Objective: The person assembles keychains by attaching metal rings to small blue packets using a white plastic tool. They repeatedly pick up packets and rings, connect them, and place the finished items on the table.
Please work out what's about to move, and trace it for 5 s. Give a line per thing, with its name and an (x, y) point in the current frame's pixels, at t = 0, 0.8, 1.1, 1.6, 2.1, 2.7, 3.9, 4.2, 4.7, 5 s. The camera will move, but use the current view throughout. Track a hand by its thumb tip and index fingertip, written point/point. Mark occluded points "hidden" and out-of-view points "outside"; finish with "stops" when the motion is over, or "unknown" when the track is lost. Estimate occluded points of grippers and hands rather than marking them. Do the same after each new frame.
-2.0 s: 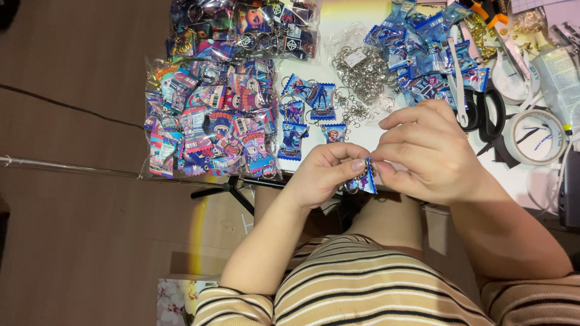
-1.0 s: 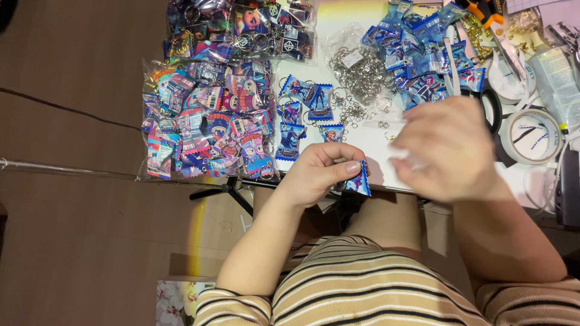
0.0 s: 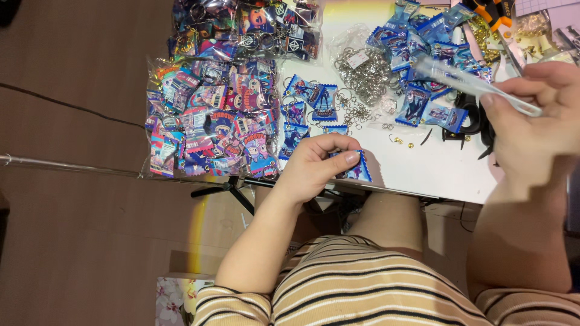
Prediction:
blue packet with purple figure: (357, 168) (357, 180) (362, 187) (362, 189) (346, 185) (356, 191) (347, 193) (346, 188) (344, 185) (342, 186)
white plastic tweezers: (478, 86) (404, 154) (477, 199) (453, 242) (437, 230) (457, 209) (444, 196) (452, 188) (457, 171) (457, 180)
left hand: (356, 157)/(358, 151) (353, 169)/(357, 158) (360, 179)/(365, 173) (359, 181)/(365, 171) (347, 167)/(353, 157) (356, 178)/(363, 170) (346, 184)/(352, 174) stops
right hand: (488, 88)/(529, 71) (385, 156)/(383, 147) (424, 191)/(425, 172) (394, 220)/(397, 200) (369, 200)/(379, 192) (377, 196)/(386, 181) (369, 201)/(377, 183) (369, 194)/(376, 179) (370, 188)/(373, 175) (371, 190)/(379, 177)

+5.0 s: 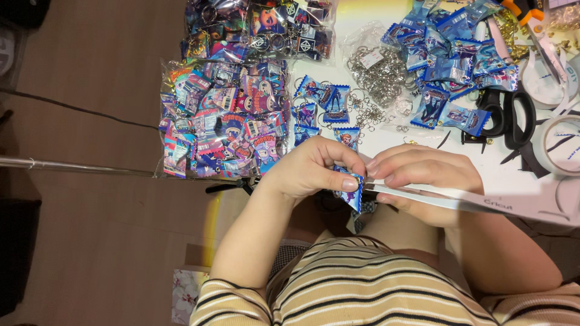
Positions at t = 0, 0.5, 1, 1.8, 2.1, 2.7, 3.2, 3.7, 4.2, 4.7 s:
blue packet with purple figure: (351, 192) (354, 183) (356, 187) (355, 194) (356, 193) (356, 189) (357, 195) (360, 196) (362, 199) (362, 203)
white plastic tweezers: (469, 200) (419, 247) (472, 206) (479, 202) (476, 201) (467, 232) (475, 217) (478, 227) (476, 223) (476, 242)
left hand: (355, 186)/(363, 176) (358, 172)/(366, 159) (359, 176)/(366, 165) (362, 181)/(368, 175) (361, 181)/(369, 174) (363, 177)/(367, 169) (363, 184)/(371, 175) (367, 184)/(374, 177) (368, 185)/(374, 179) (369, 190)/(375, 184)
right hand: (380, 199)/(389, 186) (374, 195)/(372, 200) (381, 191)/(396, 179) (383, 195)/(392, 186) (381, 192)/(394, 184) (379, 196)/(387, 189) (382, 197)/(395, 190) (388, 197)/(398, 193) (383, 198)/(383, 176) (386, 206)/(384, 190)

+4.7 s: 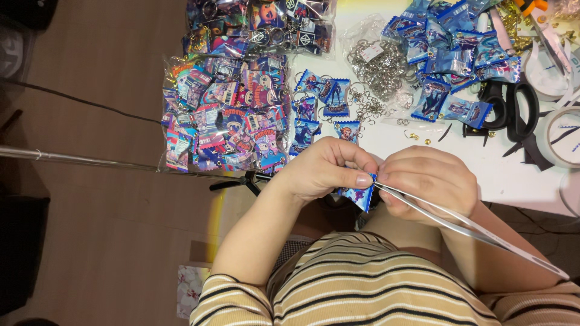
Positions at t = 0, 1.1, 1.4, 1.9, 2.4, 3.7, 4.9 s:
blue packet with purple figure: (361, 195) (349, 168) (316, 115) hidden hidden hidden hidden
white plastic tweezers: (471, 228) (454, 153) (454, 89) (406, 144) (404, 138) (395, 155) (395, 155)
blue packet with dark figure: (430, 100) (430, 100) (430, 100) (430, 100) (430, 100) (431, 100) (369, 125)
blue packet keychain with orange-haired figure: (347, 132) (347, 132) (347, 132) (355, 136) hidden hidden (317, 119)
blue packet keychain with standing figure: (336, 97) (336, 97) (336, 97) (339, 91) (338, 89) (325, 83) (323, 83)
left hand: (367, 182)/(374, 176) (349, 172)/(355, 153) (318, 122)/(315, 102) (365, 147)/(353, 108) (329, 115)/(340, 96) (343, 124)/(353, 108) (375, 119)/(372, 105)
right hand: (383, 196)/(381, 181) (379, 158)/(377, 156) (422, 140)/(419, 146) (405, 179)/(430, 178) (419, 164)/(440, 167) (450, 117)/(434, 105) (420, 91)/(415, 87)

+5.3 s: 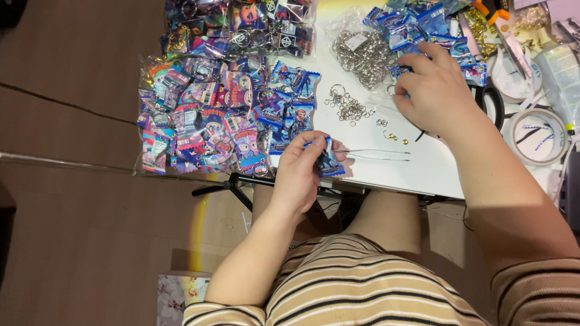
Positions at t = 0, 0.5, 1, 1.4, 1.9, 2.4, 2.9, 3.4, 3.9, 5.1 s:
blue packet with dark figure: (328, 158) (323, 169) (341, 176) hidden hidden hidden hidden hidden hidden hidden
metal key ring with chain: (393, 90) (393, 88) (390, 116) (385, 137) (372, 147) (423, 121) (409, 128) (401, 140) (407, 143) (391, 143)
small metal jump ring: hidden hidden hidden hidden hidden hidden (367, 120) (375, 132) (370, 131) (379, 137)
left hand: (322, 139)/(324, 140) (325, 145)/(320, 146) (366, 142)/(370, 128) (367, 142)/(371, 142) (366, 145)/(369, 144) (349, 124)/(349, 125) (363, 123)/(362, 122) (368, 133)/(368, 132) (364, 130)/(368, 130) (373, 139)/(374, 134)
right hand: (398, 93)/(402, 95) (397, 90)/(398, 90) (401, 121)/(398, 117) (400, 135)/(406, 139) (378, 139)/(373, 141) (401, 119)/(404, 117) (395, 124)/(395, 124) (384, 130)/(383, 133) (377, 133)/(378, 129) (378, 138)/(384, 138)

